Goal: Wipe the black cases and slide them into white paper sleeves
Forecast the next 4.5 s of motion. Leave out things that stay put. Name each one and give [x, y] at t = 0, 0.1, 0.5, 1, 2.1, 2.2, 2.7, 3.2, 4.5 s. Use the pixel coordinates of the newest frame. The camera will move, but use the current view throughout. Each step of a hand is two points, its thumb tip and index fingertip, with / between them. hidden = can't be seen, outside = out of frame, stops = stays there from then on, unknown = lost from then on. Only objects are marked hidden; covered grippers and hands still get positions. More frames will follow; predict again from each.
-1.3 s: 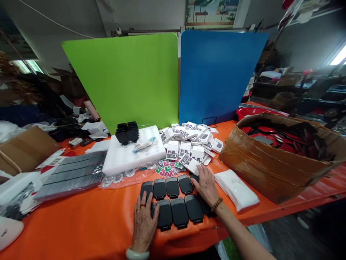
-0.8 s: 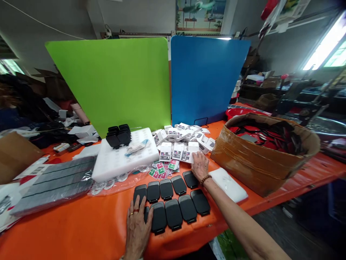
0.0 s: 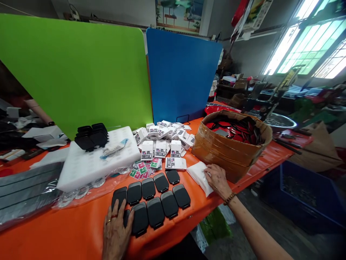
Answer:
white paper sleeve: hidden hidden hidden [201, 175] [127, 254] outside [108, 251] outside outside
black case: [126, 220] [126, 220] [126, 220] [126, 220] [126, 220] [126, 220] [126, 220] [126, 220] [114, 233]
left hand: [131, 212]/[124, 201] [131, 212]/[124, 201] [130, 212]/[124, 201] [127, 210]/[120, 200] [150, 237]/[147, 229] [150, 241]/[149, 231] [129, 227]/[130, 240] [116, 245]/outside outside
right hand: [207, 172]/[204, 172] [206, 172]/[203, 171] [207, 172]/[205, 172] [209, 175]/[208, 176] [160, 219]/[157, 206] [154, 223]/[152, 205] [141, 224]/[147, 235] [132, 242]/[143, 247] [114, 226]/[119, 213]

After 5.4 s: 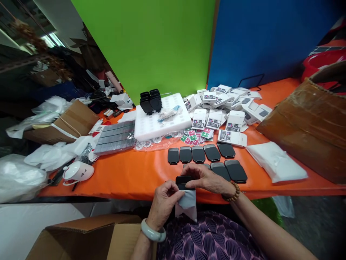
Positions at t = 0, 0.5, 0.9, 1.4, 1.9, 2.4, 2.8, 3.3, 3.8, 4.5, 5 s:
white paper sleeve: [187, 204] [183, 186] [179, 193] [165, 181] [162, 177] stops
white paper sleeve: hidden hidden hidden hidden hidden hidden hidden hidden hidden [271, 157] [285, 155]
left hand: [184, 191]/[178, 196] [178, 186]/[176, 192] [172, 182]/[168, 179] [164, 173]/[162, 174] [159, 168]/[153, 167] [168, 167]/[162, 164] [183, 170]/[177, 165] [207, 174]/[204, 171] [209, 176]/[207, 172] [213, 182]/[212, 178] [220, 178]/[218, 175]
right hand: [185, 186]/[184, 178] [185, 190]/[183, 181] [179, 178]/[183, 183] [211, 163]/[209, 164] [290, 159]/[284, 160] [280, 155]/[277, 158] [280, 156]/[279, 159] [276, 161]/[271, 161] [277, 154]/[275, 156] [281, 157]/[279, 156] [285, 160]/[284, 161]

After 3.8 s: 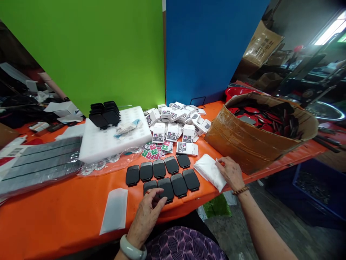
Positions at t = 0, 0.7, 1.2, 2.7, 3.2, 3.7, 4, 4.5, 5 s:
white paper sleeve: hidden [215, 164] [220, 164] [154, 240] [140, 232] [139, 231] [139, 237] [138, 236] [140, 231]
black case: [150, 188] [150, 188] [150, 188] [150, 188] [150, 188] [150, 188] [149, 200] stops
left hand: [166, 196]/[165, 191] [170, 202]/[171, 196] [176, 197]/[176, 192] [147, 215]/[145, 225] [139, 224]/[138, 231] [139, 219]/[142, 225] [139, 225]/[142, 229] [140, 224]/[145, 223] [145, 222]/[146, 228]
right hand: [218, 162]/[217, 163] [220, 164]/[219, 162] [220, 168]/[220, 169] [156, 207]/[161, 215] [154, 204]/[150, 196] [152, 203]/[148, 191] [150, 209]/[147, 191] [149, 199]/[148, 191] [147, 199]/[150, 192]

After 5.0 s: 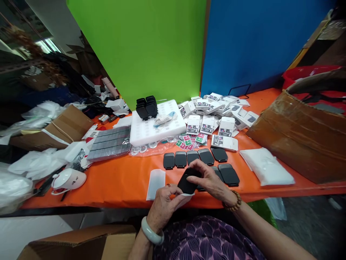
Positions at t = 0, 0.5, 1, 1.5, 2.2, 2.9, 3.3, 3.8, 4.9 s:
white paper sleeve: [183, 200] [190, 195] [187, 195] [182, 191] [174, 181] stops
white paper sleeve: hidden hidden hidden hidden hidden hidden hidden [219, 164] [192, 167]
left hand: [186, 195]/[186, 201] [187, 191]/[185, 196] [185, 188]/[185, 192] [178, 184]/[173, 178] [172, 177]/[168, 171] [184, 179]/[178, 172] [188, 179]/[183, 171] [214, 172]/[212, 165] [185, 166]/[190, 179]
right hand: [188, 178]/[190, 172] [191, 186]/[189, 172] [193, 188]/[189, 178] [184, 174]/[184, 179] [250, 161]/[248, 159] [268, 159]/[264, 158] [270, 158]/[268, 159] [235, 172]/[233, 174] [199, 154]/[198, 159]

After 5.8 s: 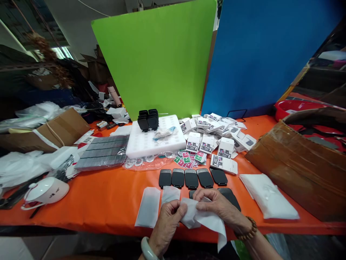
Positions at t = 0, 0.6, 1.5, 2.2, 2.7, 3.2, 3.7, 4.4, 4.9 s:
white paper sleeve: [189, 213] [188, 239] outside [199, 247] [196, 245] [201, 249] [200, 244] [197, 258] [189, 240]
black case: [194, 195] [194, 195] [194, 195] [194, 195] [196, 206] [198, 208] [201, 205] [206, 219] [191, 208]
white paper sleeve: [214, 225] [211, 241] outside [217, 220] [215, 220] [216, 218] [226, 231] [238, 249] [227, 252]
left hand: [188, 203]/[190, 216] [185, 220]/[178, 225] [190, 248]/[183, 240] [189, 228]/[194, 232] [188, 228]/[193, 231] [191, 232]/[197, 236] [193, 230]/[197, 235] [203, 233]/[199, 237] [186, 209]/[180, 215]
right hand: [196, 207]/[196, 205] [194, 217]/[199, 224] [196, 244]/[200, 237] [203, 207]/[202, 198] [200, 211]/[199, 197] [201, 212]/[201, 199] [206, 202]/[213, 196] [204, 224]/[207, 213] [203, 221]/[206, 214]

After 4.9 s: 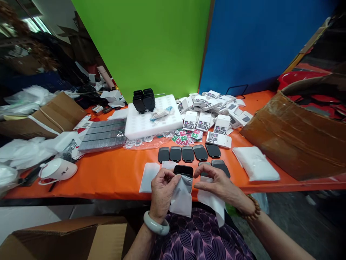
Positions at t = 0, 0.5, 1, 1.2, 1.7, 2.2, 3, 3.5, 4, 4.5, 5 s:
white paper sleeve: [182, 196] [183, 191] [184, 179] [182, 177] [184, 174] [184, 167] stops
white paper sleeve: [212, 202] [203, 197] [205, 193] [205, 196] [196, 184] [198, 183] [190, 184] [193, 189] [196, 188] [197, 189] [199, 188]
black case: [208, 171] [208, 171] [208, 171] [208, 171] [208, 171] [208, 171] [208, 171] [207, 171] [208, 172] [199, 174] [198, 176]
left hand: [180, 175]/[175, 179] [180, 174]/[176, 179] [182, 173]/[178, 177] [181, 169]/[177, 173] [162, 163]/[159, 164] [182, 169]/[181, 171] [184, 169]/[182, 178] [189, 188]/[193, 192] [192, 188]/[196, 190] [196, 189]/[196, 192] [197, 185]/[192, 189]
right hand: [194, 183]/[197, 179] [193, 178]/[195, 178] [195, 172]/[199, 174] [191, 177]/[193, 173] [187, 170]/[189, 168] [192, 162]/[192, 161] [193, 173]/[195, 183] [207, 176]/[203, 167] [208, 168]/[208, 164] [202, 171]/[202, 163] [199, 177]/[197, 171]

